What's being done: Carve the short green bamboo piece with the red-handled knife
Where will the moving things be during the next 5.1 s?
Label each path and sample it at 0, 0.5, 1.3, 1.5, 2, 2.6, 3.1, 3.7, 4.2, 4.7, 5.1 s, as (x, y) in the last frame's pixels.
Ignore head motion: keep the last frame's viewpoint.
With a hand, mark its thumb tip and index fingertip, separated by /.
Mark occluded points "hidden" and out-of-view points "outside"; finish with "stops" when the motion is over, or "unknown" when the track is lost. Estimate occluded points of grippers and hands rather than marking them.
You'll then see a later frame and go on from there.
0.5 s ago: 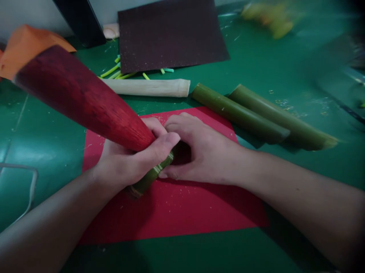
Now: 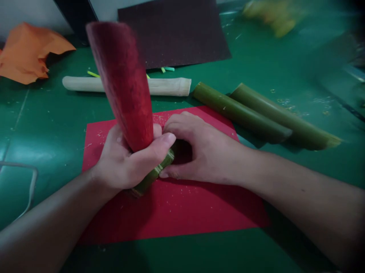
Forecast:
red-handled knife: (128, 97) (97, 100) (104, 100) (111, 98) (111, 98) (115, 97) (113, 96) (98, 103) (97, 103) (98, 103) (101, 98)
left hand: (177, 134)/(152, 163) (186, 128)/(166, 152) (184, 132)/(166, 152) (184, 130)/(166, 154) (177, 135)/(163, 158) (179, 135)/(159, 161) (185, 128)/(161, 158) (164, 130)/(167, 131) (161, 129)/(166, 142) (159, 129)/(164, 143) (161, 128)/(168, 141)

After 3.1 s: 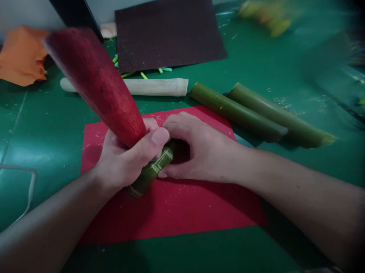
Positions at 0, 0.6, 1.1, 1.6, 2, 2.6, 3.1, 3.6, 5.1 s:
red-handled knife: (108, 97) (93, 104) (93, 105) (94, 104) (96, 100) (98, 97) (92, 99) (90, 104) (95, 97)
left hand: (179, 128)/(157, 158) (160, 130)/(164, 132) (157, 129)/(162, 142) (156, 130)/(160, 142) (158, 128)/(164, 141) (176, 130)/(152, 154) (178, 132)/(156, 153) (177, 128)/(162, 149) (178, 128)/(158, 151)

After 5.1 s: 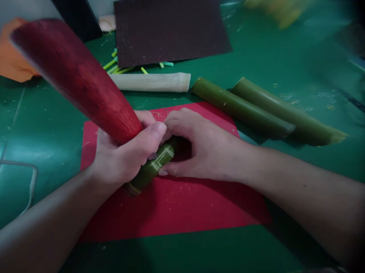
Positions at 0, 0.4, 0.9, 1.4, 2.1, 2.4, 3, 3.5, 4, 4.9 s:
red-handled knife: (91, 89) (89, 97) (93, 87) (85, 93) (86, 89) (85, 93) (75, 99) (107, 95) (113, 94) (94, 100)
left hand: (181, 123)/(159, 148) (184, 123)/(163, 144) (178, 125)/(157, 153) (182, 126)/(157, 151) (182, 128)/(161, 152) (187, 131)/(162, 153) (176, 130)/(156, 156) (172, 145)/(146, 166) (171, 144)/(145, 163) (172, 131)/(166, 150)
right hand: (160, 166)/(159, 148) (161, 165)/(158, 147) (159, 167)/(159, 148) (160, 166)/(161, 148) (160, 167)/(163, 148) (160, 168)/(162, 148) (159, 169)/(160, 151) (158, 171)/(171, 154) (158, 173)/(164, 153) (159, 169)/(160, 148)

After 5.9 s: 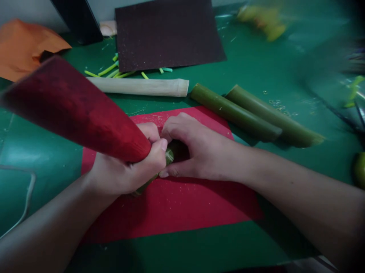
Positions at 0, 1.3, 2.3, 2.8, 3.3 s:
short carved green bamboo piece: (168, 158) (156, 164) (150, 168) (151, 178) (155, 165)
right hand: (160, 172)/(167, 152) (160, 171)/(162, 153) (152, 176)/(150, 158) (148, 179)/(147, 163) (154, 174)/(156, 166)

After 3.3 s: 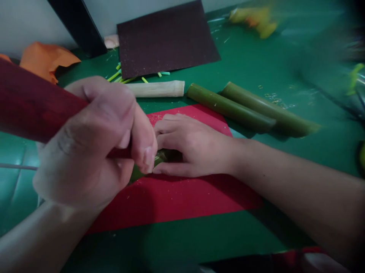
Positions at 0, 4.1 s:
short carved green bamboo piece: (156, 159) (162, 165)
right hand: (155, 168)/(156, 161) (154, 181)/(154, 162)

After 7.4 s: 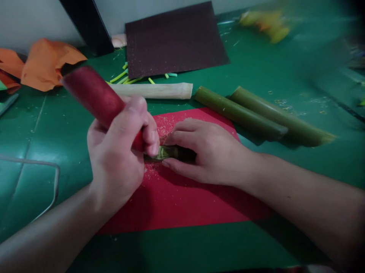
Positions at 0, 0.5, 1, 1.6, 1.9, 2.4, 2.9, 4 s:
red-handled knife: (108, 108) (126, 117) (116, 133) (102, 109) (112, 113) (108, 115) (105, 120) (103, 109)
short carved green bamboo piece: (164, 153) (170, 154) (173, 153) (165, 151) stops
left hand: (154, 99)/(152, 126) (173, 119)/(164, 142) (173, 124)/(166, 135) (161, 109)/(154, 129) (166, 115)/(160, 134) (164, 117)/(158, 136) (166, 119)/(157, 145) (171, 111)/(158, 137)

